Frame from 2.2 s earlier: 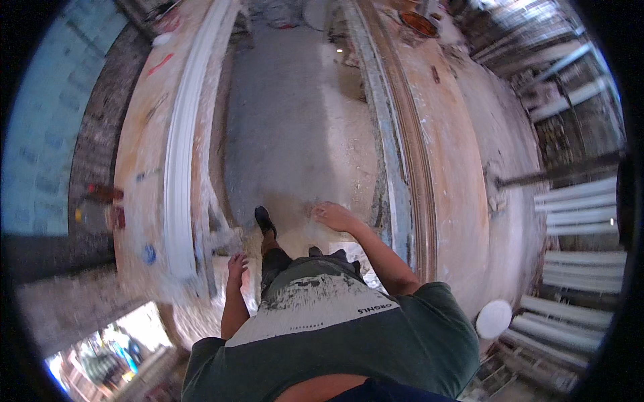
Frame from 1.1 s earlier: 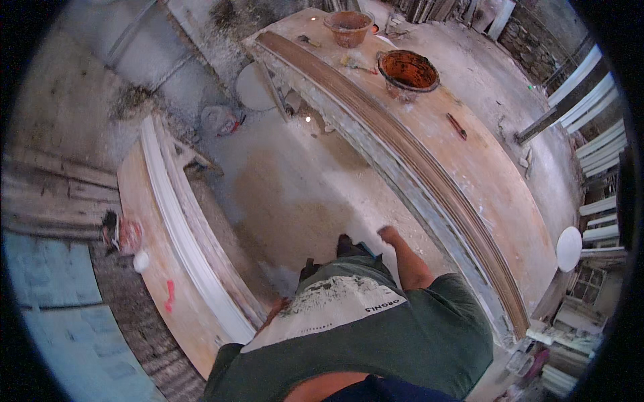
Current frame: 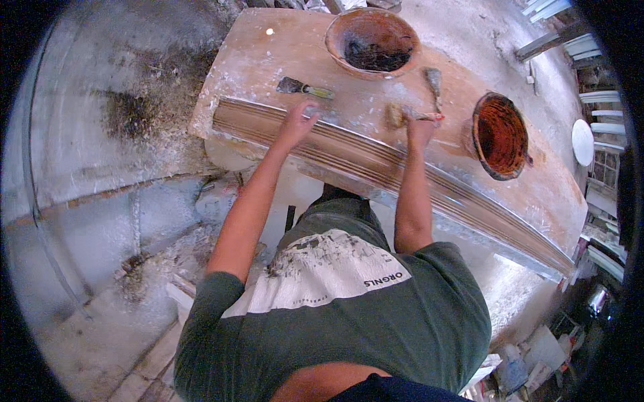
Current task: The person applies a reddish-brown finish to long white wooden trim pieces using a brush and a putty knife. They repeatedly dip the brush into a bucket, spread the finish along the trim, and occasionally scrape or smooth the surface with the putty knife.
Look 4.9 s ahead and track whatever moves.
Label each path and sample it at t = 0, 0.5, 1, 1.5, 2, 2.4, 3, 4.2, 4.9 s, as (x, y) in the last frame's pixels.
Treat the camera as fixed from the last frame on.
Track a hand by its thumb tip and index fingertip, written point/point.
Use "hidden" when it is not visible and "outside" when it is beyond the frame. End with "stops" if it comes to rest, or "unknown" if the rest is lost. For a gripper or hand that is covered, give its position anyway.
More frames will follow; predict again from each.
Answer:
putty knife with yellow-black handle: (305, 88) (279, 73) (191, 120) (172, 127) (184, 119) (204, 108) (280, 129) (402, 149) (453, 200)
paintbrush with red-tipped handle: (412, 117) (379, 117) (230, 94) (228, 100) (398, 191) (321, 153) (440, 178) (499, 233) (486, 218)
left hand: (318, 115)/(316, 106) (288, 80)/(281, 72) (192, 125)/(189, 123) (167, 137)/(172, 133) (186, 125)/(190, 118) (208, 112)/(211, 109) (277, 137)/(282, 132) (392, 153)/(392, 150) (443, 202)/(438, 191)
right hand: (407, 114)/(425, 120) (370, 112)/(379, 108) (230, 91)/(235, 85) (223, 100)/(231, 95) (402, 185)/(406, 183) (325, 157)/(329, 155) (439, 178)/(442, 174) (492, 233)/(492, 231) (477, 219)/(477, 221)

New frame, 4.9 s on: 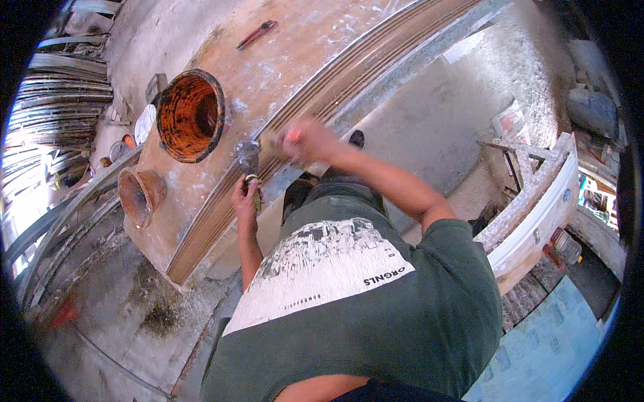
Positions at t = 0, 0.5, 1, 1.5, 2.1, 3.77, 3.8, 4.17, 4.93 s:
putty knife with yellow-black handle: (251, 174) (268, 148) (281, 121) (305, 75) (357, 57) outside outside outside outside
paintbrush with red-tipped handle: (281, 139) (370, 62) (396, 30) outside outside outside outside outside outside
left hand: (256, 180)/(251, 174) (272, 156)/(270, 150) (283, 130)/(284, 125) (311, 84)/(310, 86) (363, 63)/(359, 64) (410, 4)/(403, 6) (410, 4)/(403, 6) (404, 10)/(399, 10) outside
right hand: (287, 144)/(293, 141) (366, 62)/(364, 60) (394, 35)/(394, 32) outside outside outside outside outside outside

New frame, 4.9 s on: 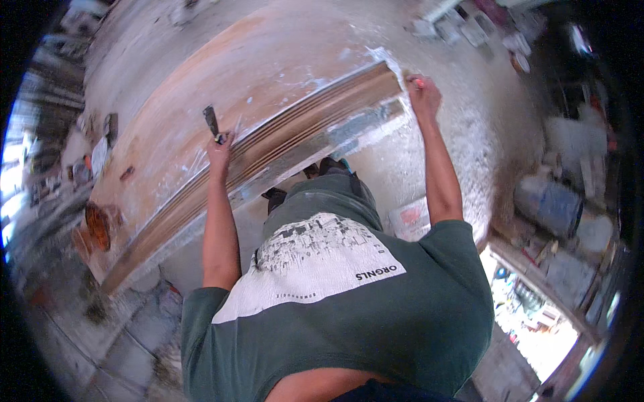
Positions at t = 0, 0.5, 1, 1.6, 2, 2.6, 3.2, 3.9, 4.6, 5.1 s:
putty knife with yellow-black handle: (215, 130) (209, 186) (222, 222) (206, 247) (195, 282) (171, 313) (238, 321) (296, 328) (315, 335) (272, 338)
paintbrush with red-tipped handle: (414, 79) (220, 129) (377, 50) (212, 157) (144, 219) hidden hidden hidden hidden hidden
paintbrush with wooden handle and yellow bristles: hidden hidden hidden (343, 349) (343, 349) (343, 349) (343, 349) (310, 343) (281, 348) (228, 313)
left hand: (233, 132)/(231, 134) (223, 177)/(224, 185) (231, 212)/(235, 215) (209, 239)/(214, 241) (195, 275)/(200, 275) (171, 307)/(177, 305) (230, 316)/(236, 311) (284, 323)/(289, 322) (298, 333)/(305, 329) (268, 333)/(274, 334)
right hand: (405, 83)/(404, 80) (224, 128)/(230, 124) (389, 44)/(390, 44) (232, 130)/(232, 125) (152, 178)/(156, 181) (127, 216)/(129, 215) (157, 310)/(160, 309) (300, 356)/(301, 359) (289, 366)/(287, 363) (230, 342)/(227, 339)

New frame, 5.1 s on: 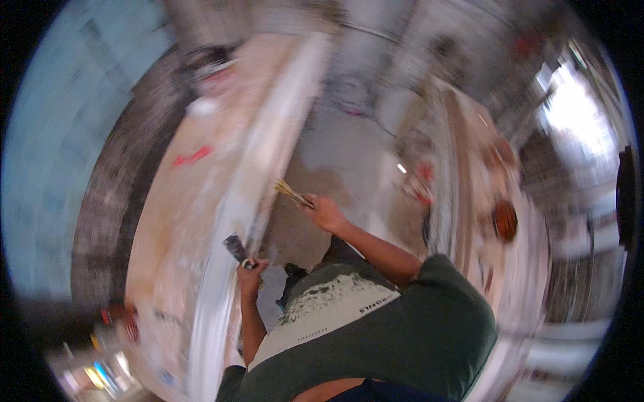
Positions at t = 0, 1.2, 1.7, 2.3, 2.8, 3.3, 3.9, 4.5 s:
putty knife with yellow-black handle: (240, 254) (431, 203) (438, 184) (443, 187) (446, 195) (442, 197) (454, 200) (437, 185)
paintbrush with wooden handle and yellow bristles: (294, 195) hidden (462, 259) (473, 258) (488, 244) (480, 252) (499, 235) (477, 239)
left hand: (254, 261)/(246, 265) (430, 216)/(425, 216) (438, 196)/(434, 198) (443, 197)/(438, 196) (443, 204)/(438, 204) (439, 206)/(435, 207) (451, 209)/(445, 211) (438, 197)/(432, 198)
right hand: (293, 208)/(296, 200) (481, 244)/(480, 246) (483, 248)/(481, 251) (490, 245)/(490, 249) (499, 239)/(499, 239) (495, 244)/(496, 242) (505, 241)/(509, 241) (492, 222)/(494, 223)

